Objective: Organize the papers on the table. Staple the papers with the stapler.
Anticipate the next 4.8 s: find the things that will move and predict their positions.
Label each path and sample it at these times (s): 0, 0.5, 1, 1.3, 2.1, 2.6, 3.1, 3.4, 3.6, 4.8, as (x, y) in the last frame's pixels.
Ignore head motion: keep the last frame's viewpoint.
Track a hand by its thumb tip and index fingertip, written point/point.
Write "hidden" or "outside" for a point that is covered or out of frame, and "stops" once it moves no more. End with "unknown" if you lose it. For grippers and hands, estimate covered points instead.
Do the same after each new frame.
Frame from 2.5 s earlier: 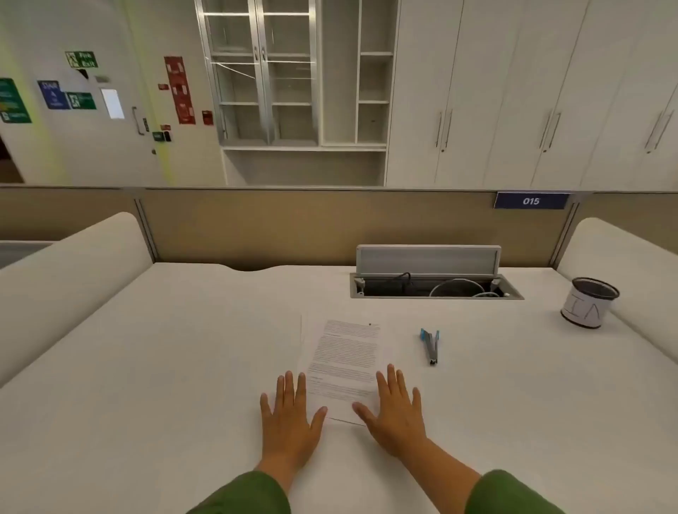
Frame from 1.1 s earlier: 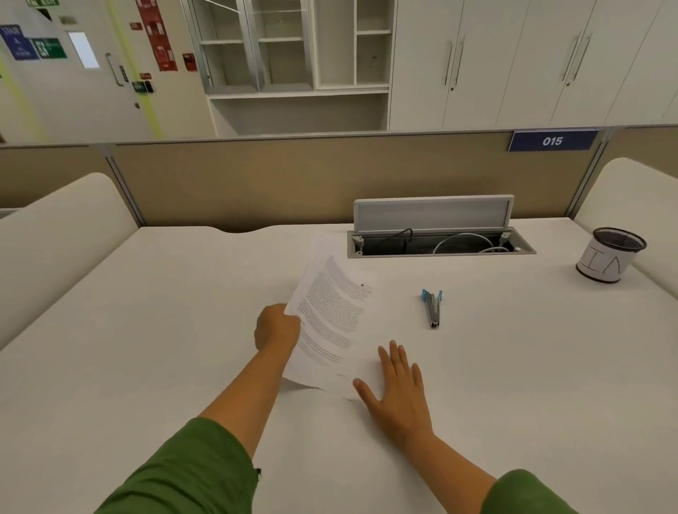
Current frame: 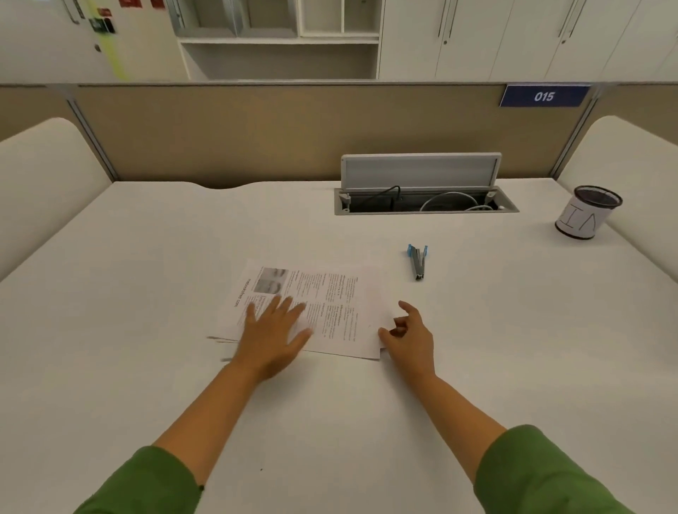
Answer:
stack of printed papers: (302, 309) (297, 307) (302, 302) (301, 301) (296, 305) (287, 311) (269, 335) stops
small blue and silver stapler: (417, 262) (417, 262) (417, 262) (415, 260) (424, 337) (403, 350) (385, 352) (377, 362) (375, 368) (364, 364)
left hand: (309, 327)/(304, 297) (363, 341)/(342, 302) (362, 337)/(342, 299) (360, 337)/(341, 299) (361, 335)/(341, 297) (356, 351)/(337, 310) (355, 366)/(327, 322) (361, 374)/(349, 322) (361, 377)/(348, 321) (364, 382)/(348, 320)
right hand: (381, 330)/(398, 301) (408, 317)/(433, 299) (405, 275)/(431, 272) (425, 269)/(428, 270) (422, 306)/(412, 303) (397, 340)/(391, 344) (380, 358)/(382, 343) (373, 369)/(374, 355) (371, 375)/(372, 359) (363, 376)/(365, 360)

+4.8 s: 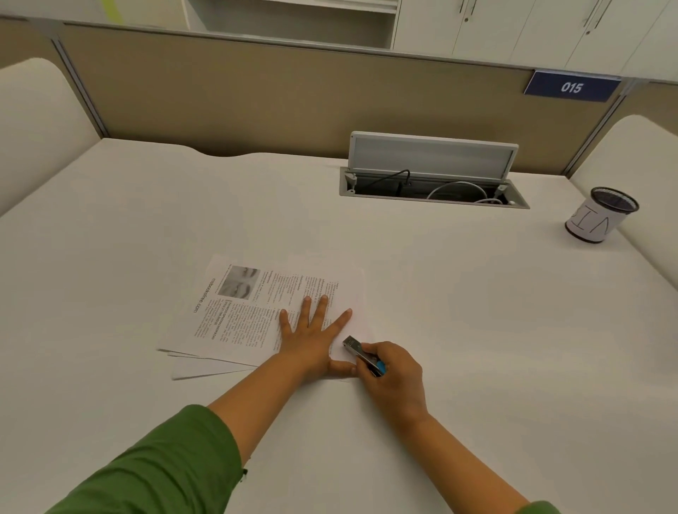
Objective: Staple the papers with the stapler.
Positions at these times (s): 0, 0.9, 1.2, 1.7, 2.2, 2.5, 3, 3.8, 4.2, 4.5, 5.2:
stack of printed papers: (267, 317) (264, 317) (265, 319) (266, 320) (266, 320) (264, 323) (255, 334) (310, 356) (367, 371) (379, 374) (391, 375)
small blue and silver stapler: (364, 356) (366, 352) (374, 348) (384, 347) (370, 349) (377, 347) (397, 338) (418, 328) (392, 311) (376, 329) (347, 323)
left hand: (360, 372)/(348, 307) (360, 372)/(347, 307) (359, 373)/(347, 307) (358, 375)/(346, 306) (360, 374)/(346, 306) (361, 377)/(346, 307) (368, 343)/(324, 292) (348, 325)/(301, 283) (339, 318)/(323, 318) (336, 326)/(309, 281) (344, 345)/(316, 292)
right hand: (360, 367)/(364, 352) (361, 356)/(362, 342) (364, 347)/(369, 338) (374, 345)/(381, 337) (364, 351)/(365, 341) (367, 345)/(371, 337) (387, 334)/(394, 329) (409, 323)/(415, 320) (383, 307)/(389, 301) (365, 328)/(370, 321) (338, 326)/(341, 315)

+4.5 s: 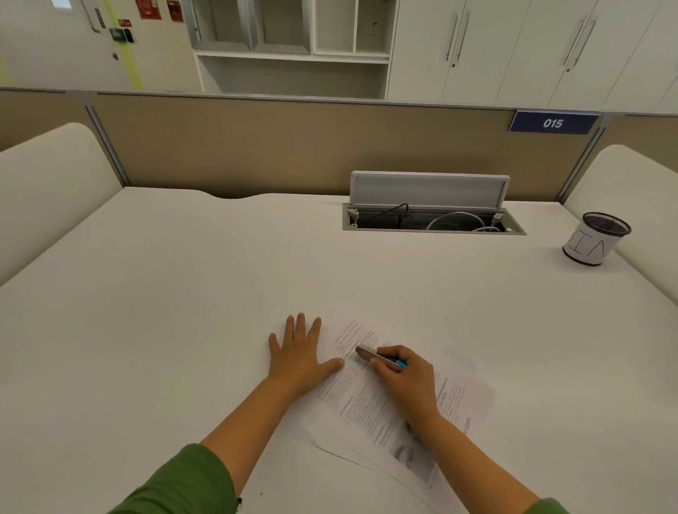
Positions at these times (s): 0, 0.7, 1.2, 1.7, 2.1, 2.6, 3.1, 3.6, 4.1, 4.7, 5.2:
stack of printed papers: (388, 405) (399, 405) (397, 399) (397, 400) (397, 401) (398, 400) (397, 402) (396, 403) (398, 400) stops
small blue and silver stapler: (381, 358) (354, 353) (345, 347) (369, 327) (352, 347) (371, 327) (352, 345) (375, 340) (404, 352) stops
left hand: (343, 356)/(316, 313) (352, 376)/(322, 324) (351, 378)/(321, 323) (352, 378)/(320, 323) (352, 379)/(320, 324) (351, 383)/(320, 325) (354, 385)/(321, 327) (353, 387)/(314, 326) (357, 379)/(299, 340) (348, 374)/(301, 346) (349, 361)/(313, 342)
right hand: (371, 358)/(376, 350) (345, 356)/(348, 346) (339, 351)/(342, 341) (358, 322)/(362, 323) (343, 347)/(346, 342) (362, 322)/(365, 322) (342, 344)/(346, 339) (366, 337)/(371, 332) (395, 351)/(398, 345) stops

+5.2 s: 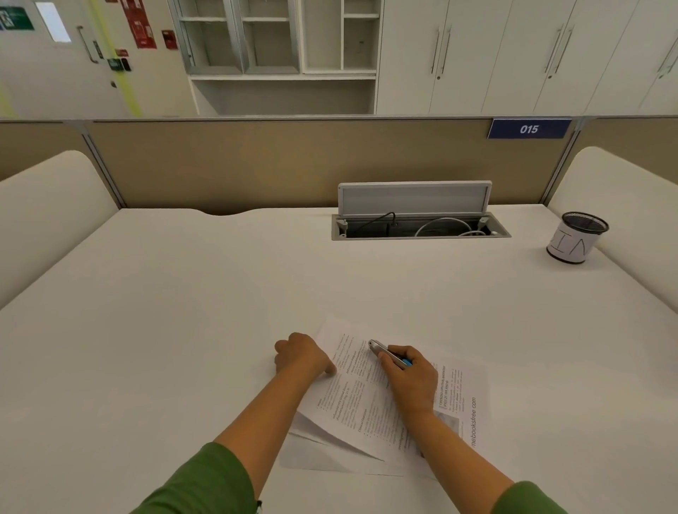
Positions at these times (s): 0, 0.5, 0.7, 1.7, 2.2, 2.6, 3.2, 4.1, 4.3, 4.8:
stack of printed papers: (390, 401) (385, 395) (354, 362) (399, 378) (411, 379) (410, 388) (405, 406) stops
small blue and silver stapler: (390, 354) (395, 349) (413, 337) (382, 342) (382, 341) (377, 351) (352, 349) (347, 354) stops
left hand: (338, 367)/(302, 350) (326, 360)/(316, 352) (308, 318)/(313, 317) (327, 376)/(337, 367) (299, 338)/(304, 339) (325, 365)/(317, 360) (321, 358)/(317, 357) (322, 354)/(320, 354) stops
right hand: (381, 351)/(385, 348) (386, 346)/(391, 342) (406, 331)/(411, 331) (373, 339)/(379, 333) (377, 339)/(380, 335) (371, 346)/(375, 342) (346, 355)/(346, 340) (345, 360)/(341, 346) stops

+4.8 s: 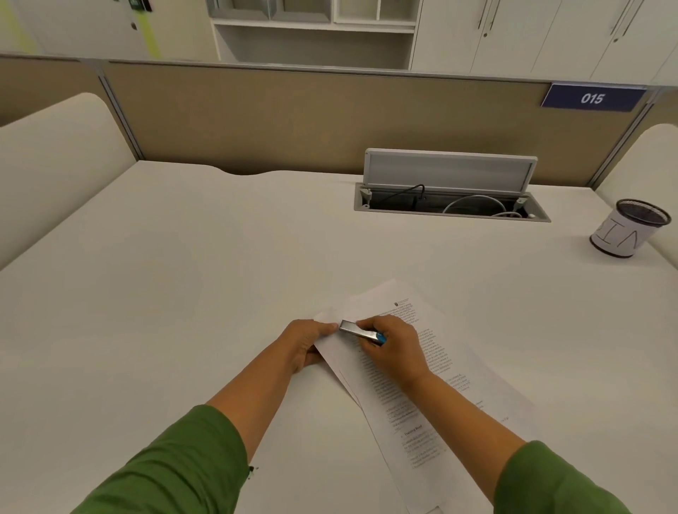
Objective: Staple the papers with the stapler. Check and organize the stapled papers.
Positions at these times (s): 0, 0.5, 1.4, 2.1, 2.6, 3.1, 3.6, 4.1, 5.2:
stack of printed papers: (424, 390) (411, 394) (407, 393) (410, 389) (408, 389) (405, 386) (403, 384) (405, 389) (405, 399)
small blue and silver stapler: (362, 333) (361, 327) (348, 328) (350, 328) (350, 325) (394, 313) (465, 310) (461, 315) (461, 315)
left hand: (341, 329)/(335, 329) (334, 328)/(332, 327) (328, 329)/(329, 327) (328, 330)/(328, 326) stops
right hand: (360, 334)/(357, 325) (355, 334)/(356, 321) (348, 330)/(346, 321) (349, 330)/(347, 321) (342, 330)/(347, 317) (387, 311)/(394, 307) (456, 317)/(466, 302) (353, 315)/(347, 304) (335, 317)/(328, 316)

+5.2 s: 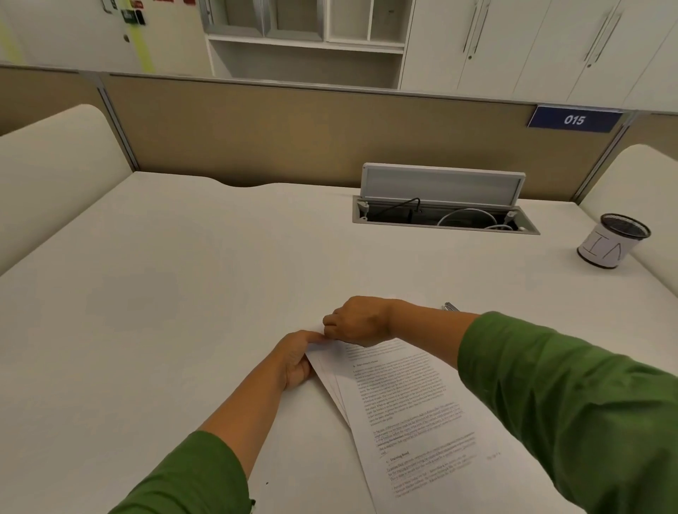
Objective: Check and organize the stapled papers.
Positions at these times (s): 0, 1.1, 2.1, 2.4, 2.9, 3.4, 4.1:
stack of printed papers: (411, 408) (389, 412) (364, 383) (380, 386) (387, 392) (389, 395) (372, 381)
left hand: (328, 343)/(334, 343) (339, 333)/(334, 332) (351, 296)/(348, 292) (356, 297)/(356, 299) (366, 300)/(363, 316) (357, 300)/(362, 308) (319, 291)/(296, 268)
right hand: (340, 328)/(333, 327) (343, 320)/(336, 321) (387, 277)/(387, 270) (373, 308)/(368, 314) (364, 306)/(364, 312) (375, 305)/(369, 309) (400, 350)/(395, 352)

